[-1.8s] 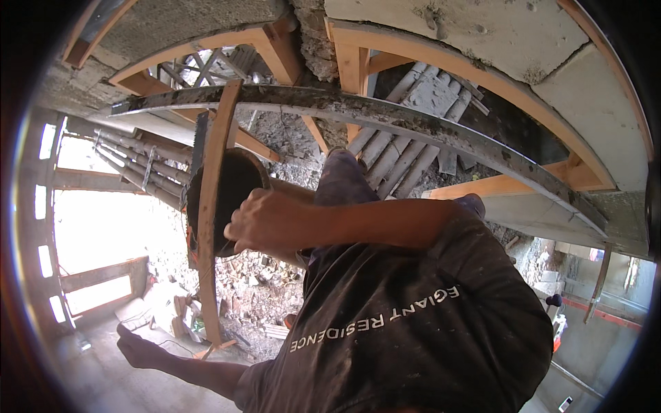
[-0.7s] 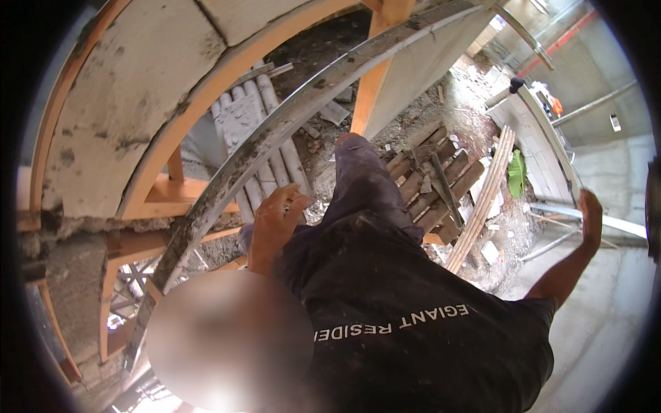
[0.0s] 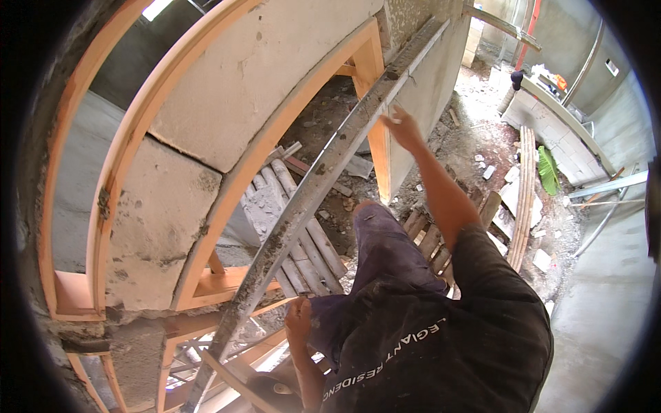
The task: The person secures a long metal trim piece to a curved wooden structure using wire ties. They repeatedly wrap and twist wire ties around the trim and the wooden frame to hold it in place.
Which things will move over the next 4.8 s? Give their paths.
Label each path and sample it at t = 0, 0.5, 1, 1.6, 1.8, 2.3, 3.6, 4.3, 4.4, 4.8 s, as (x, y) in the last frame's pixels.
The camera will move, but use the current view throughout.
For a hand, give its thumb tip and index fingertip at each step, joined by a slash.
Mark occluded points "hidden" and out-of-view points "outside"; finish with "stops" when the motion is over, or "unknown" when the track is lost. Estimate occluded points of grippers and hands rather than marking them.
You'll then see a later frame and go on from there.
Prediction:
left hand: (306, 303)/(305, 302) (313, 302)/(310, 301) (310, 297)/(307, 297) (314, 292)/(313, 293) (318, 287)/(316, 287) (318, 278)/(316, 278) (283, 89)/(282, 94) (279, 139)/(279, 146) (273, 160)/(272, 165) (259, 206)/(261, 207)
right hand: (389, 118)/(394, 113) (339, 79)/(342, 79) (393, 112)/(394, 117) (479, 145)/(481, 147) (469, 141)/(467, 143) (426, 121)/(433, 131) (410, 108)/(415, 120) (498, 158)/(500, 163) (496, 159)/(498, 166) (522, 154)/(524, 160)

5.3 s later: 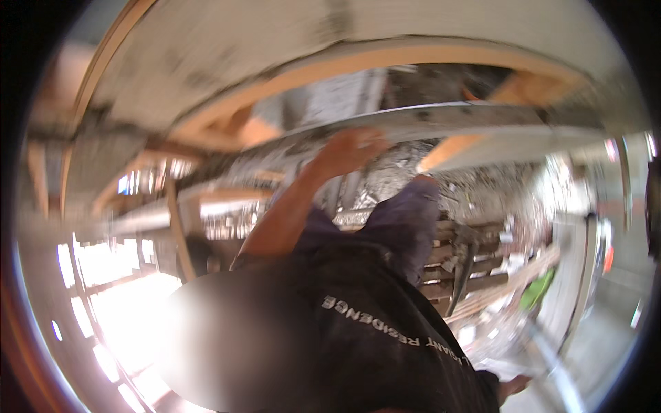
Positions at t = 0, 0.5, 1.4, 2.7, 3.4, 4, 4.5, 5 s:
left hand: (381, 146)/(377, 135) (224, 190)/(222, 189) (230, 206)/(235, 204) (235, 203)/(243, 199) (234, 194)/(243, 194) (234, 196)/(244, 197) (226, 195)/(229, 193) (221, 196)/(225, 196)
right hand: (533, 355)/(529, 359) (527, 201)/(530, 192) (232, 197)/(237, 192) (233, 192)/(244, 192) (225, 198)/(231, 197) (223, 197)/(231, 198) (223, 197)/(230, 197) (230, 192)/(234, 188)

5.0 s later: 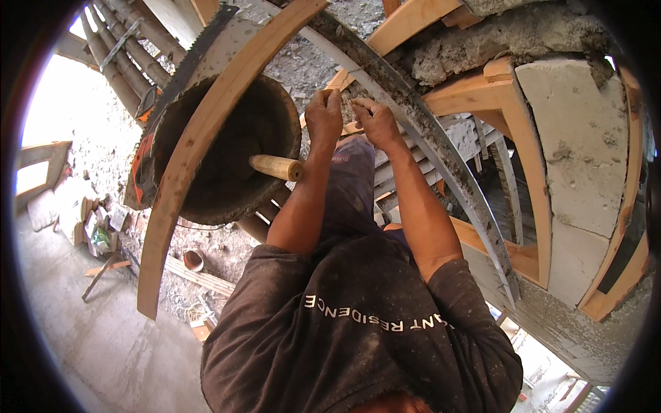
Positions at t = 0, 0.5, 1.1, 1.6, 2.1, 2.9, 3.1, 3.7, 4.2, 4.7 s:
left hand: (337, 93)/(334, 95) (331, 92)/(334, 95) (332, 99)/(331, 93) (331, 103)/(338, 100) (333, 90)/(336, 87) (312, 91)/(328, 93) (332, 93)/(337, 93) (329, 88)/(329, 82) (360, 115)/(362, 107) (324, 85)/(335, 85)
right hand: (355, 106)/(353, 103) (354, 106)/(352, 105) (351, 97)/(352, 93) (344, 90)/(344, 92) (361, 106)/(355, 103) (346, 99)/(356, 91) (351, 99)/(351, 93) (362, 100)/(359, 91) (325, 90)/(329, 88) (344, 99)/(357, 91)

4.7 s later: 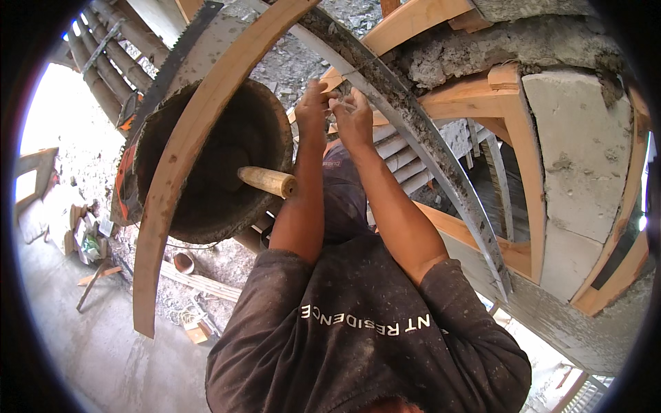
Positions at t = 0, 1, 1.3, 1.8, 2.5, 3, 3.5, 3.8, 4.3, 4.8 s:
thin metal tie wire: (336, 96) (337, 112) (338, 98) (341, 86) hidden hidden hidden hidden hidden hidden
hammer with gray handle: hidden hidden hidden hidden hidden hidden (401, 309) (401, 309) (428, 288) (482, 235)
left hand: (315, 87)/(327, 87) (311, 97)/(332, 102) (330, 87)/(337, 95) (333, 87)/(336, 81) (302, 119)/(294, 121) (354, 90)/(336, 69) (297, 49)/(289, 44) (294, 51)/(292, 44) (319, 73)/(326, 80) (323, 85)/(338, 97)
right hand: (336, 101)/(350, 92) (350, 97)/(351, 95) (346, 97)/(342, 100) (349, 96)/(343, 87) (358, 129)/(356, 122) (460, 224)/(456, 216) (458, 310)/(456, 306) (398, 312)/(397, 309) (411, 313)/(412, 317) (470, 247)/(472, 244)

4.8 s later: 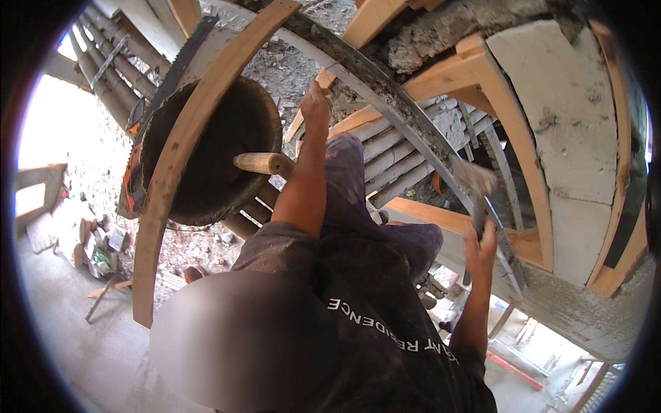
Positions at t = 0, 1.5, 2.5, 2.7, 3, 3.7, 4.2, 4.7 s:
hammer with gray handle: (478, 206) (350, 2) outside outside outside outside (383, 59) (434, 83)
left hand: (312, 83)/(328, 94) (322, 106)/(324, 115) (358, 114)/(363, 109) (345, 107)/(355, 104) (343, 94)/(364, 89) (328, 88)/(353, 81) (322, 88)/(351, 82) (350, 90)/(332, 77)
right hand: (470, 224)/(472, 223) (366, 17)/(372, 4) outside (355, 12)/(376, 5) outside (391, 6)/outside (411, 59)/(422, 48) (463, 129)/(481, 137)

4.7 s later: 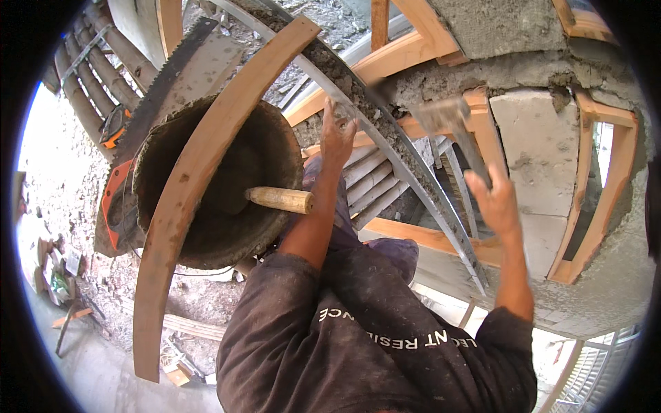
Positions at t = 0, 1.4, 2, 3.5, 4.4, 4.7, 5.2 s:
left hand: (351, 121)/(332, 105) (316, 96)/(316, 97) (310, 98)/(311, 99) (323, 125)/(322, 139) (326, 109)/(332, 117) (329, 111)/(330, 118) (335, 119)/(331, 118)
right hand: (471, 175)/(480, 179) (382, 314)/(381, 319) (385, 309)/(379, 313) (416, 230)/(411, 232) (349, 109)/(350, 103) stops

